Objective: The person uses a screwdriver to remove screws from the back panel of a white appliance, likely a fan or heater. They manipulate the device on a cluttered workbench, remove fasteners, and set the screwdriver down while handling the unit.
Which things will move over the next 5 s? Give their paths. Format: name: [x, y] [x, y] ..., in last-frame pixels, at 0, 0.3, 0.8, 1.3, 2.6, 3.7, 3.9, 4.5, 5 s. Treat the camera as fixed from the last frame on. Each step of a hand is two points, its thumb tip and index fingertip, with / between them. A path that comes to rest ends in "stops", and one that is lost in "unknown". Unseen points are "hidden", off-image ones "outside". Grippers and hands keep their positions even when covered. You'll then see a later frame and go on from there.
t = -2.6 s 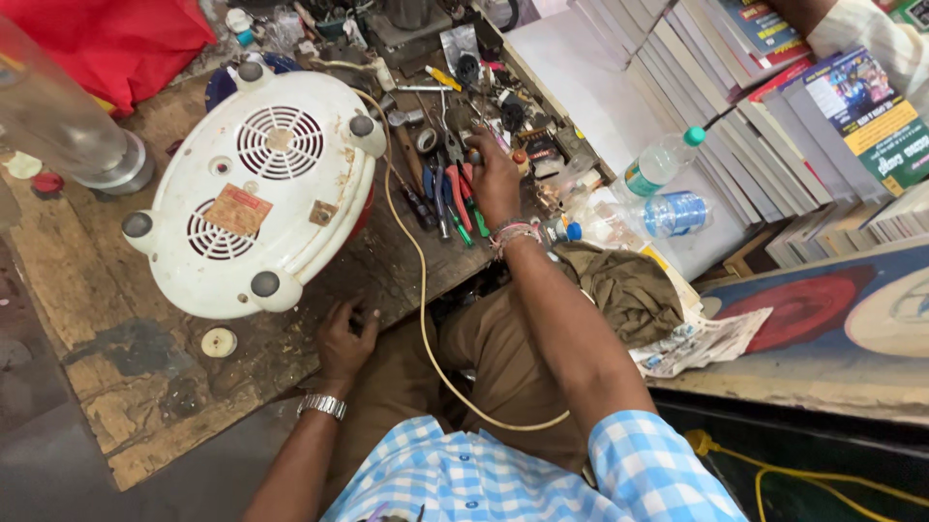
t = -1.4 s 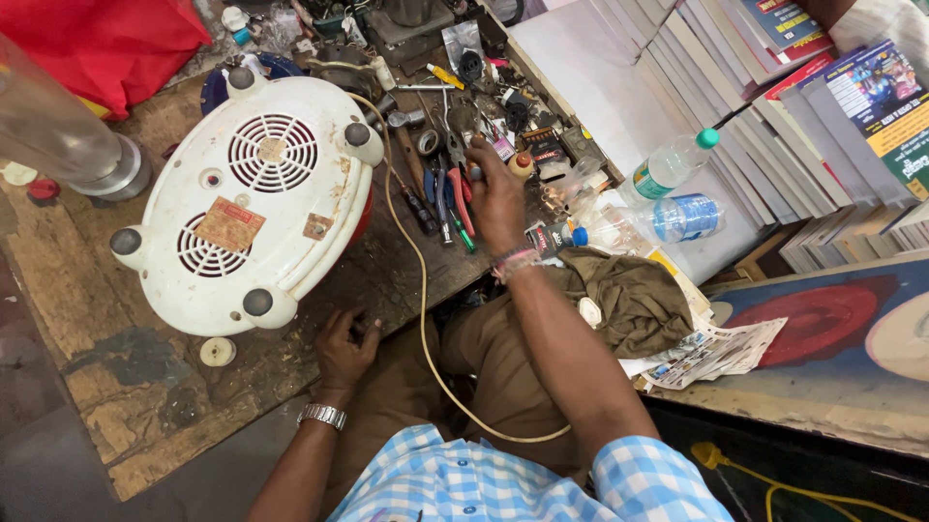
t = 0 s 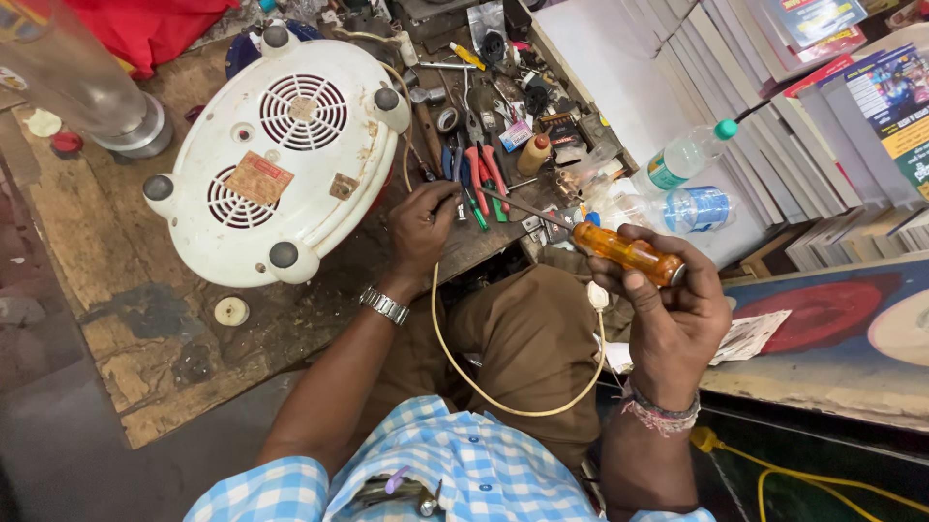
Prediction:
orange-handled screwdriver: [592, 239] [582, 241] [581, 239] [576, 242] [593, 156] [306, 79] [303, 86] [280, 87] [258, 66]
left hand: [454, 198]/[455, 184] [460, 201]/[460, 188] [459, 202]/[461, 188] [459, 203]/[463, 189] [458, 232]/[455, 184] [330, 232]/[308, 165] [327, 226]/[309, 163] [324, 226]/[305, 162] [315, 221]/[303, 170]
right hand: [631, 270]/[656, 237] [623, 274]/[644, 239] [622, 271]/[642, 237] [617, 273]/[634, 238] [613, 157]/[682, 63] [319, 67]/outside [320, 79]/outside [284, 83]/outside [235, 105]/outside

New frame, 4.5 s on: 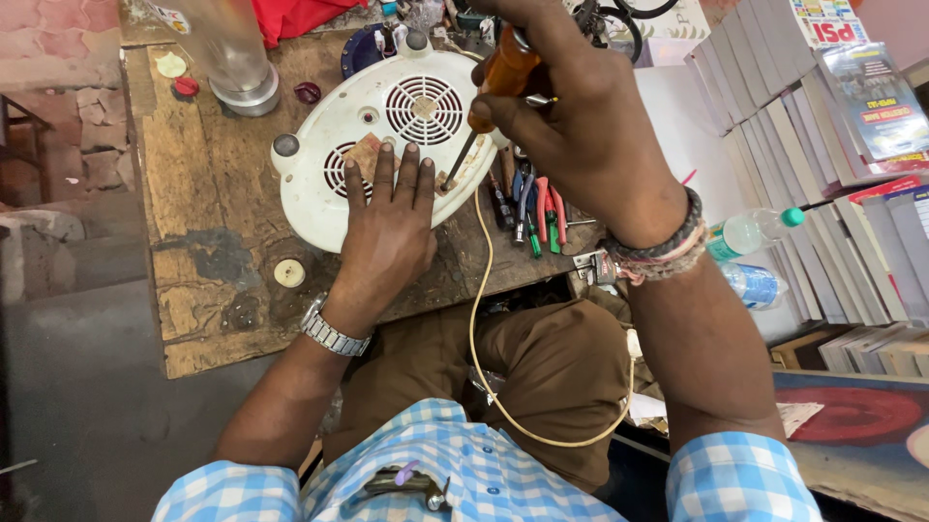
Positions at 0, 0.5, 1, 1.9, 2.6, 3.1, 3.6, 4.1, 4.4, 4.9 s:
white oval appliance: [389, 149] [385, 157] [384, 161] [379, 167] [380, 167] [381, 163] [381, 163] [381, 165] [383, 163] [390, 149]
orange-handled screwdriver: [489, 104] [471, 82] [472, 88] hidden [463, 83] [486, 81] [462, 81] [474, 78] [472, 94] [474, 78]
left hand: [421, 222]/[424, 162] [417, 217]/[420, 169] [447, 230]/[434, 171] [446, 230]/[435, 177] [446, 230]/[434, 172] [444, 227]/[431, 171] [445, 229]/[433, 173] [424, 234]/[432, 168] [425, 234]/[434, 168] [422, 213]/[433, 156]
right hand: [486, 101]/[486, 14] [431, 108]/outside [444, 114]/[436, 4] [425, 113]/[445, 1] [438, 99]/[457, 1] [448, 97]/outside [428, 104]/outside [443, 94]/outside [447, 112]/[443, 22] [446, 95]/[416, 5]

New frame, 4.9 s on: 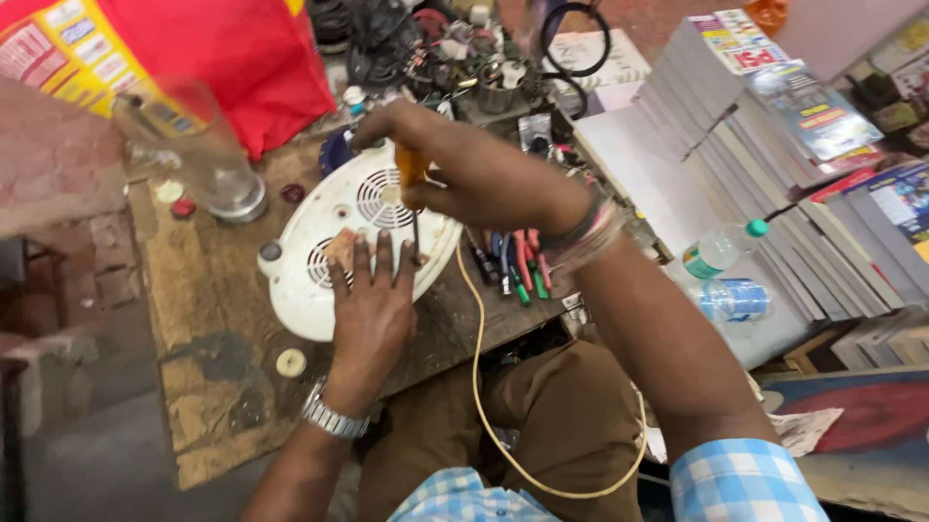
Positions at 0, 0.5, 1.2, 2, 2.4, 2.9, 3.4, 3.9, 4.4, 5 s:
white oval appliance: [366, 239] [366, 237] [365, 236] [364, 257] [363, 250] [365, 260] [375, 256] [374, 250] [382, 246] [387, 247]
orange-handled screwdriver: [411, 181] [407, 184] [406, 183] [424, 213] [427, 215] [430, 216] [461, 198] [493, 179] [526, 258] [539, 270]
left hand: [403, 293]/[405, 240] [404, 294]/[405, 242] [406, 298]/[404, 242] [418, 319]/[406, 253] [404, 313]/[401, 264] [410, 318]/[409, 254] [420, 323]/[413, 266] [385, 349]/[373, 310] stops
right hand: [390, 199]/[348, 136] [392, 197]/[350, 132] [391, 205]/[360, 133] [393, 133]/[363, 165] [403, 127]/[382, 107] [399, 140]/[377, 179] [402, 135]/[392, 140] [456, 207]/[490, 119] [510, 271]/[527, 234] [521, 277]/[541, 245]

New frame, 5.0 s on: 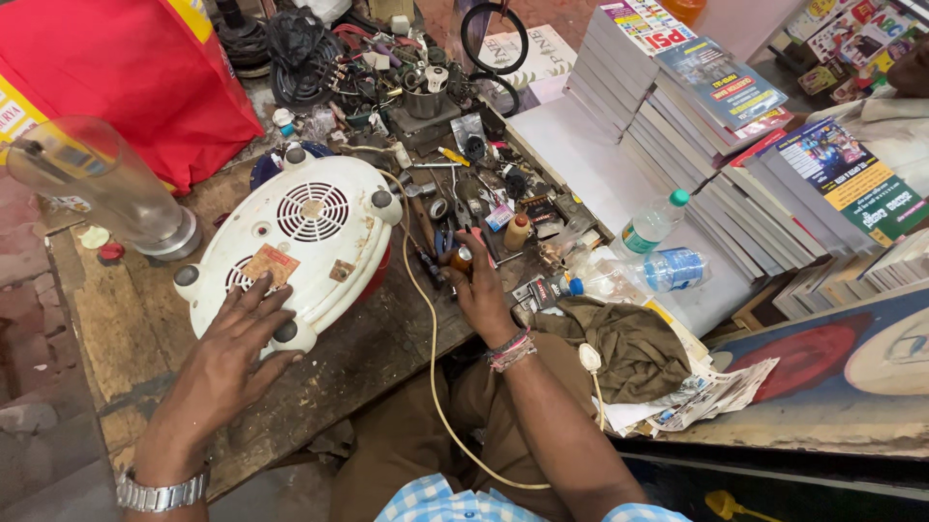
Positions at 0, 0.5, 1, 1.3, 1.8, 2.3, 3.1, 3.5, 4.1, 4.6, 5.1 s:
white oval appliance: [290, 255] [293, 256] [313, 269] [358, 293] [360, 300] [348, 302] [332, 308] [318, 306] [292, 276] [289, 273] [283, 258]
orange-handled screwdriver: [462, 260] [476, 260] [479, 269] [481, 273] [481, 271] [472, 279] [467, 278] [456, 286] [459, 271] [447, 273] [449, 279]
left hand: [294, 359]/[289, 317] [244, 280]/[184, 244] [259, 286]/[224, 254] [293, 293]/[270, 260] [295, 311]/[267, 284] [267, 318]/[240, 297] [254, 333]/[226, 310] [225, 318]/[206, 305] [244, 277]/[207, 260] [404, 294]/[390, 242] [391, 291]/[376, 246]
right hand: [447, 270]/[459, 234] [450, 262]/[459, 243] [466, 252]/[460, 244] [458, 272]/[462, 264] [458, 273]/[460, 269] [446, 292]/[445, 266] [442, 287]/[438, 255] [425, 311]/[427, 269] [441, 279]/[447, 263] [437, 290]/[447, 265] [432, 290]/[442, 267]

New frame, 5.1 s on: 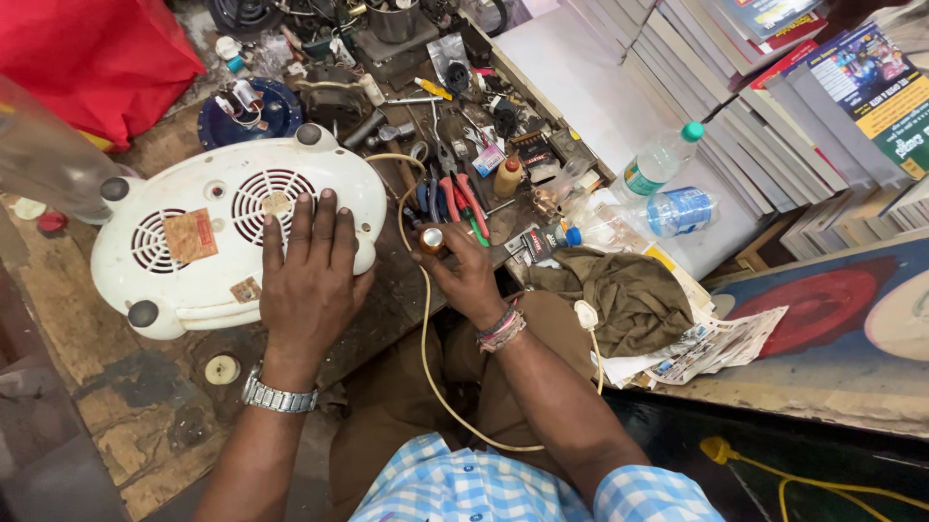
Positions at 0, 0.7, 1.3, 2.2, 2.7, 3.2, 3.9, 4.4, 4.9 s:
white oval appliance: [235, 232] [238, 231] [237, 236] [236, 236] [236, 238] [233, 236] [235, 236] [233, 236] [224, 248]
orange-handled screwdriver: [433, 242] [427, 248] [433, 244] [401, 292] [390, 265] [389, 264] [389, 264] [387, 266] [389, 285]
left hand: [367, 261]/[344, 212] [367, 255]/[349, 213] [367, 260]/[348, 220] [379, 259]/[348, 220] [379, 261]/[347, 220] [377, 261]/[345, 219] [377, 264]/[340, 227] [372, 263]/[338, 229] [371, 269]/[333, 237]
right hand: [414, 255]/[423, 229] [411, 261]/[420, 233] [416, 255]/[424, 226] [402, 294]/[383, 270] [384, 292]/[376, 282] [381, 294]/[372, 281] [386, 297]/[379, 281] [372, 306]/[374, 289] [393, 334]/[394, 321]

